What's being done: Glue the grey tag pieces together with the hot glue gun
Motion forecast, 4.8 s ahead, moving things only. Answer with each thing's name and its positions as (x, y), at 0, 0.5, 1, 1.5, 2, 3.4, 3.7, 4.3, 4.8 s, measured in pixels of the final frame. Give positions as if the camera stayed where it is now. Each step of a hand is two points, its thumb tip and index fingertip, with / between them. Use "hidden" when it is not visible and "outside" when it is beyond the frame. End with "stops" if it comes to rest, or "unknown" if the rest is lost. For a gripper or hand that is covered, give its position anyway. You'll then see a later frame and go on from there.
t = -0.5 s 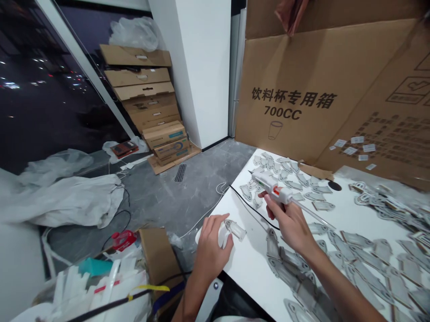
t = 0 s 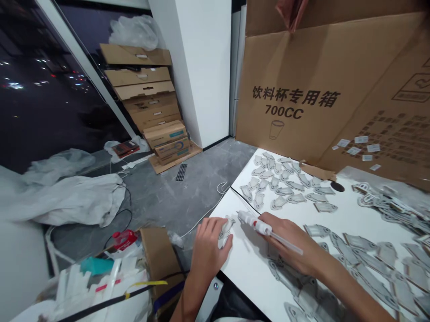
white hot glue gun: (254, 223) (243, 238) (242, 235) (246, 233) (341, 169) hidden hidden (253, 229) (243, 235)
grey pointed tag piece: (226, 229) (224, 232) (224, 233) (225, 231) (230, 231) (305, 201) stops
grey pointed tag piece: hidden hidden hidden hidden hidden (318, 209) (237, 231) (227, 224) (225, 225)
left hand: (228, 234)/(228, 223) (227, 233)/(229, 231) (227, 234)/(228, 231) (227, 234)/(228, 230) (234, 233)/(235, 233) (333, 211)/(328, 212) (248, 221)/(239, 218) (229, 234)/(229, 233) (226, 235)/(228, 229)
right hand: (260, 227)/(264, 237) (257, 246)/(252, 247) (256, 242)/(253, 245) (257, 244)/(254, 247) (324, 171)/(311, 167) unknown

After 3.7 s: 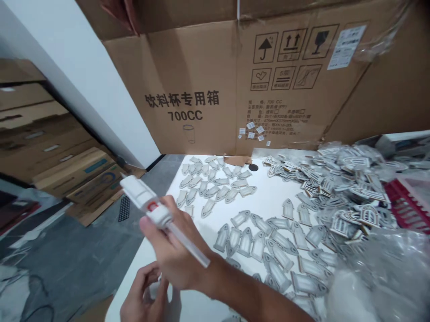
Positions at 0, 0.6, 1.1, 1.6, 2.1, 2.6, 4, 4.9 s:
white hot glue gun: hidden (171, 275) (167, 285) (166, 280) (161, 275) (155, 210) (170, 291) (204, 194)
grey pointed tag piece: (155, 288) (149, 279) (150, 280) (152, 279) (155, 280) (157, 288) (153, 294) (152, 288)
left hand: (168, 265)/(162, 264) (146, 299)/(148, 296) (145, 300)/(147, 290) (147, 298)/(149, 290) (149, 297)/(151, 289) (142, 306)/(146, 301) (150, 299)/(148, 301) (151, 295)/(152, 295)

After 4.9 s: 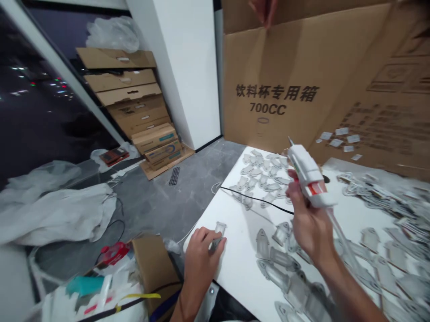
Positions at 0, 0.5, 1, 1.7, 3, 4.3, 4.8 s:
white hot glue gun: (308, 174) (260, 175) (266, 162) (286, 154) (234, 241) (235, 242) (238, 237)
grey pointed tag piece: (218, 235) (300, 198) (303, 201) stops
left hand: (222, 239)/(222, 239) (306, 207)/(309, 208) (353, 214)/(349, 210) (267, 213)/(260, 213) (216, 242)/(217, 240) stops
right hand: (290, 186)/(286, 178) (263, 192)/(258, 172) (268, 185)/(272, 161) (286, 173)/(286, 160) (254, 246)/(244, 248) (257, 248)/(247, 251) (259, 241)/(250, 242)

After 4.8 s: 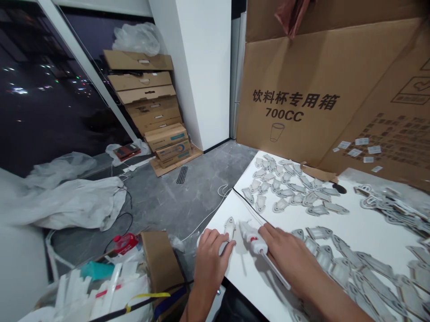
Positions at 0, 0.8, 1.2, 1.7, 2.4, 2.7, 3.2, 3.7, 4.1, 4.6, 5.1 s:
white hot glue gun: (252, 237) (264, 229) (250, 238) (255, 234) (257, 231) stops
grey pointed tag piece: (228, 230) (230, 229) (228, 232) (228, 231) (230, 230) (231, 229) (230, 225) (232, 223) (232, 222) stops
left hand: (230, 239)/(230, 241) (231, 235)/(234, 223) (230, 234)/(233, 230) (231, 235)/(233, 224) (233, 232)/(235, 228) (233, 232)/(236, 223) (233, 232)/(237, 223) (235, 231)/(239, 222) (233, 231)/(238, 222) (235, 230)/(239, 223) (236, 231)/(241, 225)
right hand: (273, 243)/(264, 243) (272, 234)/(272, 241) (266, 246)/(258, 246) (266, 240)/(262, 244) (268, 236)/(265, 241) (268, 237)/(264, 240) (267, 236)/(264, 240) (268, 236)/(268, 243) stops

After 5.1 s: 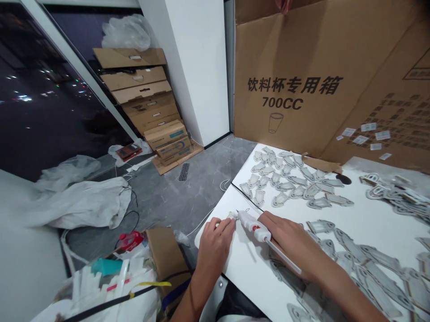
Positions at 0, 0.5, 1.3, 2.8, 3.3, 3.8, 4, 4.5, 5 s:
white hot glue gun: (254, 226) (254, 226) (254, 227) (249, 232) (255, 220) (287, 190) (285, 192) (256, 227) (248, 232)
grey pointed tag piece: (231, 219) (229, 229) (229, 228) (228, 229) (229, 227) (230, 230) (235, 230) (229, 220) (229, 221)
left hand: (233, 229)/(238, 222) (232, 233)/(233, 221) (232, 231)/(231, 231) (232, 232)/(232, 229) (232, 230)/(231, 230) (226, 239)/(232, 218) (224, 235)/(244, 219) (233, 231)/(233, 225) (232, 230)/(233, 224)
right hand: (266, 234)/(259, 235) (267, 233)/(261, 237) (266, 233)/(262, 237) (262, 242)/(256, 244) (270, 227)/(262, 224) (284, 200)/(280, 200) (283, 200)/(279, 202) (266, 230)/(262, 235) (261, 237)/(254, 238)

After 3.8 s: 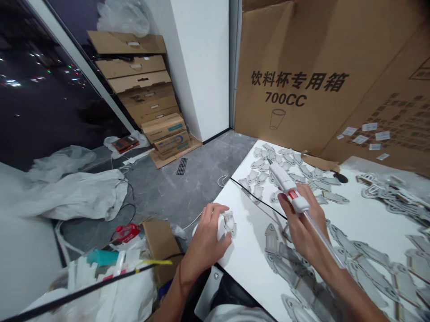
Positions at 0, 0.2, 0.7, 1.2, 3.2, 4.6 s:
white hot glue gun: (288, 186) (285, 187) (254, 222) (246, 226) (254, 175) (260, 168)
grey pointed tag piece: (228, 224) (233, 224) (228, 215) (227, 215) hidden (350, 201)
left hand: (224, 232)/(231, 212) (222, 229)/(242, 214) (231, 225)/(231, 219) (230, 224)/(231, 218) unknown
right hand: (284, 195)/(280, 196) (283, 195)/(279, 198) (264, 225)/(260, 230) (259, 231)/(251, 233) (257, 192)/(256, 183) (262, 205)/(269, 173)

